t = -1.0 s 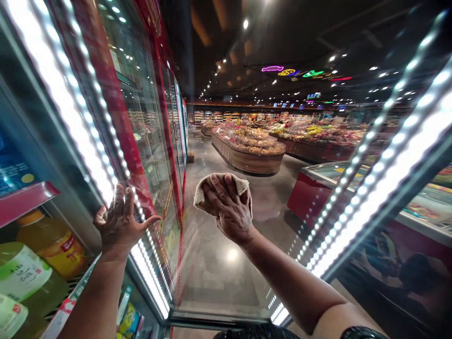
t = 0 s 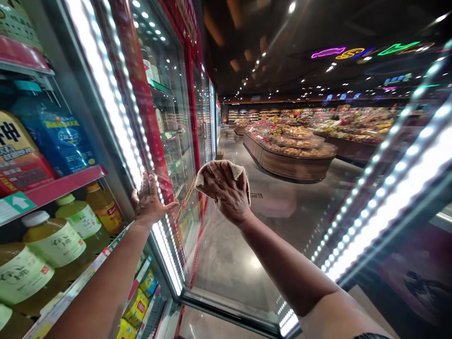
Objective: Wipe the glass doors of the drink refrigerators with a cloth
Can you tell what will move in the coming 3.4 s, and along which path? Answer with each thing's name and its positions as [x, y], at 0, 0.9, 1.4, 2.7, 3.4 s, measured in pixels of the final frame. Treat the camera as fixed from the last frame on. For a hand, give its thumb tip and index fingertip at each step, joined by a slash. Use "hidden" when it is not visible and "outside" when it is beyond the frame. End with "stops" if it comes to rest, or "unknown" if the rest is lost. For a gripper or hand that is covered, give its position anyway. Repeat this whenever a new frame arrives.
beige cleaning cloth: [223, 183] [197, 176] [183, 179] [171, 186] [185, 171]
left hand: [177, 198]/[150, 175] [168, 190]/[157, 171] [143, 161]/[149, 150] [165, 153]/[150, 137] [150, 153]/[148, 135]
right hand: [211, 193]/[203, 172] [187, 186]/[181, 171] [178, 189]/[167, 176] [162, 192]/[148, 184] [177, 178]/[165, 163]

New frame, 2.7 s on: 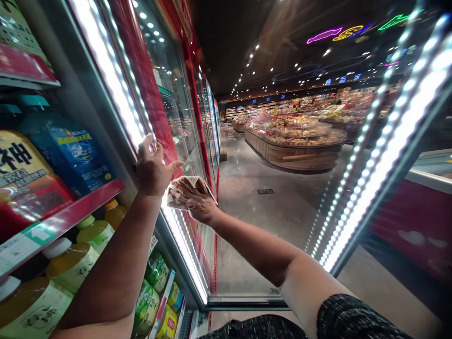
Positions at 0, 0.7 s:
beige cleaning cloth: [191, 193] [206, 176]
left hand: [183, 158]/[165, 143] [167, 160]/[163, 141]
right hand: [182, 201]/[167, 194] [198, 184]/[184, 169]

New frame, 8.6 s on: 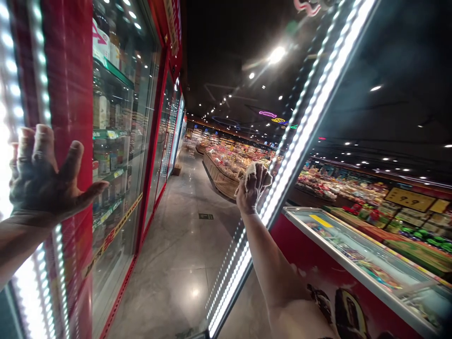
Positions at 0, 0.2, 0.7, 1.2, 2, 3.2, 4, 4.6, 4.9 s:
beige cleaning cloth: [254, 181] [244, 183] [237, 184] [228, 178] [201, 182] [150, 177] [130, 162] [118, 168] [119, 168]
right hand: [243, 181]/[249, 166] [232, 183]/[236, 168] [222, 187]/[224, 172] [212, 182]/[216, 166] [183, 188]/[185, 169] [136, 186]/[130, 163] [113, 174]/[96, 146] [101, 186]/[64, 162] [99, 183]/[69, 163]

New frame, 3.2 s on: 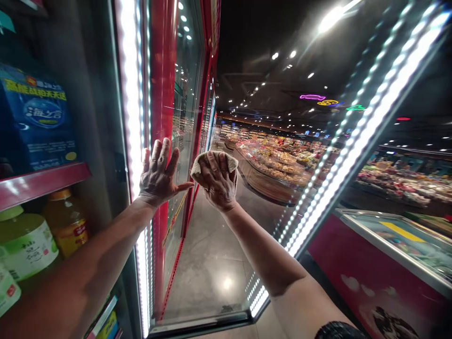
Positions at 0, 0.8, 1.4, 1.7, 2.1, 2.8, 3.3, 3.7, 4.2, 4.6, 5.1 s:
beige cleaning cloth: [215, 171] [202, 159] [194, 164] [194, 164] [194, 164] [165, 158] [177, 156] [197, 140] [205, 140] [217, 140] [240, 144]
left hand: [194, 185]/[178, 149] [192, 185]/[167, 151] [195, 213]/[180, 191] [168, 188]/[168, 164] [185, 113]/[176, 68] [195, 121]/[175, 64] [200, 116]/[174, 64] [175, 94]/[173, 64] [175, 103]/[171, 60] [192, 108]/[178, 64] [201, 116]/[177, 63]
right hand: [204, 179]/[201, 159] [191, 169]/[183, 147] [184, 178]/[166, 160] [182, 176]/[167, 161] [182, 177]/[168, 158] [159, 168]/[142, 151] [169, 165]/[153, 149] [185, 155]/[173, 129] [192, 152]/[183, 129] [202, 152]/[194, 128] [222, 154]/[220, 132]

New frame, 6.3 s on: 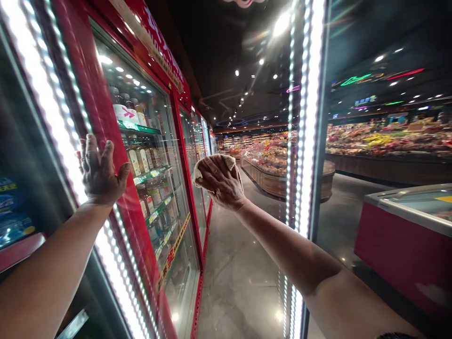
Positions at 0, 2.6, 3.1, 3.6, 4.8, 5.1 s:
beige cleaning cloth: [218, 174] [303, 151] [286, 151] [278, 144] [233, 155] [223, 158]
right hand: [206, 186]/[199, 169] [286, 152]/[289, 136] [273, 156]/[270, 141] [263, 151]/[261, 137] [221, 162]/[217, 148] [213, 163]/[209, 149]

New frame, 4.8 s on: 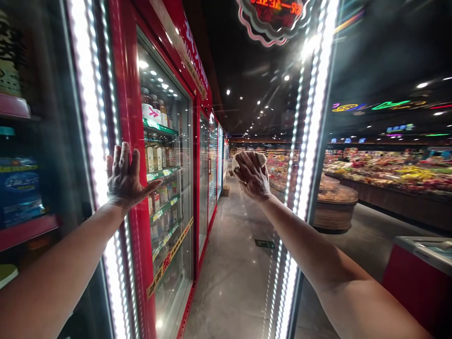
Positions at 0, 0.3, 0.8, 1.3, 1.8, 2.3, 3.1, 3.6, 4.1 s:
beige cleaning cloth: [249, 168] [239, 168] [237, 166] [222, 167] [210, 161] [195, 169] [171, 168] [155, 166] [150, 154]
left hand: [161, 181]/[137, 148] [162, 181]/[138, 148] [161, 181]/[141, 150] [161, 182]/[137, 151] [156, 179]/[137, 151] [161, 190]/[135, 152] [156, 188]/[122, 155] [158, 189]/[112, 157] [158, 190]/[103, 159]
right hand: [236, 173]/[234, 157] [227, 173]/[225, 157] [222, 171]/[220, 154] [206, 175]/[204, 158] [196, 171]/[193, 152] [182, 179]/[175, 162] [163, 181]/[148, 165] [148, 177]/[126, 167] [139, 168]/[116, 154]

